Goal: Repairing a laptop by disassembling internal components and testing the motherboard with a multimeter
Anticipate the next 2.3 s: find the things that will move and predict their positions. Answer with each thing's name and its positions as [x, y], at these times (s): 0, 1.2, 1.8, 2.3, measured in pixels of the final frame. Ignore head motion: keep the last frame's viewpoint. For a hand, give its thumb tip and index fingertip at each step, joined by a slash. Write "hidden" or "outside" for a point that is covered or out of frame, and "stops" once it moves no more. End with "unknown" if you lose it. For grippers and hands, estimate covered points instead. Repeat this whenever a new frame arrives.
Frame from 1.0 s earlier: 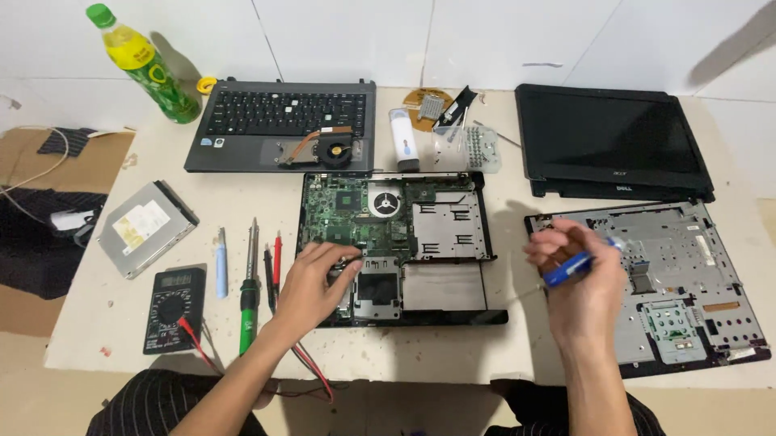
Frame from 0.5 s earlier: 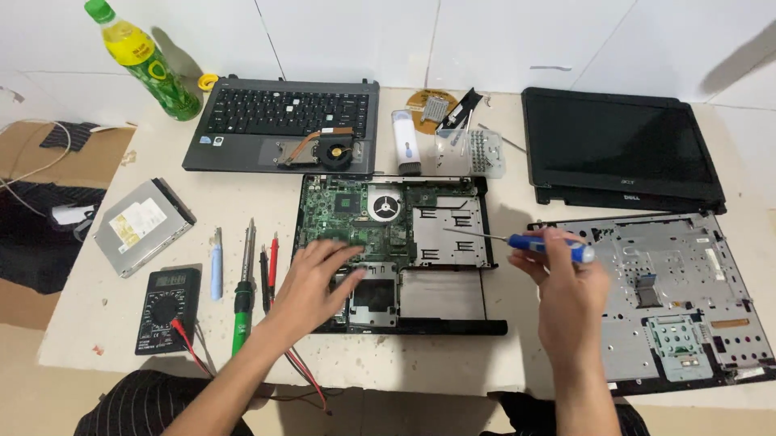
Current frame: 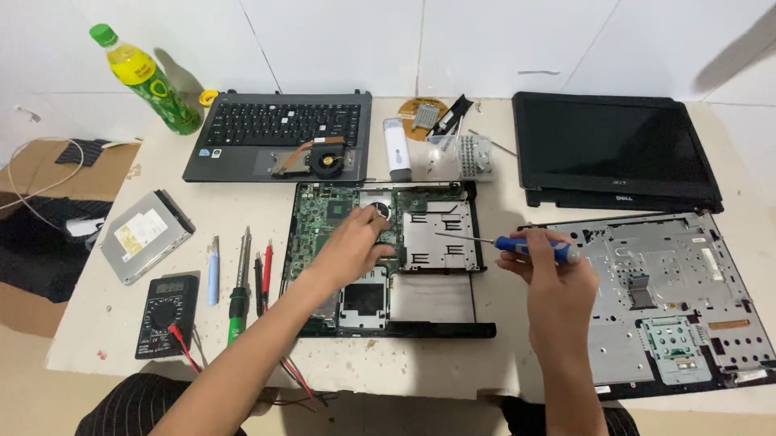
blue-handled screwdriver: [515, 245] [456, 248] [434, 221] [381, 206]
left hand: [390, 251]/[386, 228] [375, 260]/[391, 251] [373, 262]/[388, 247] [373, 260]/[386, 247]
right hand: [537, 231]/[520, 240] [449, 238]/[455, 243] [420, 218]/[447, 193] [379, 211]/[370, 174]

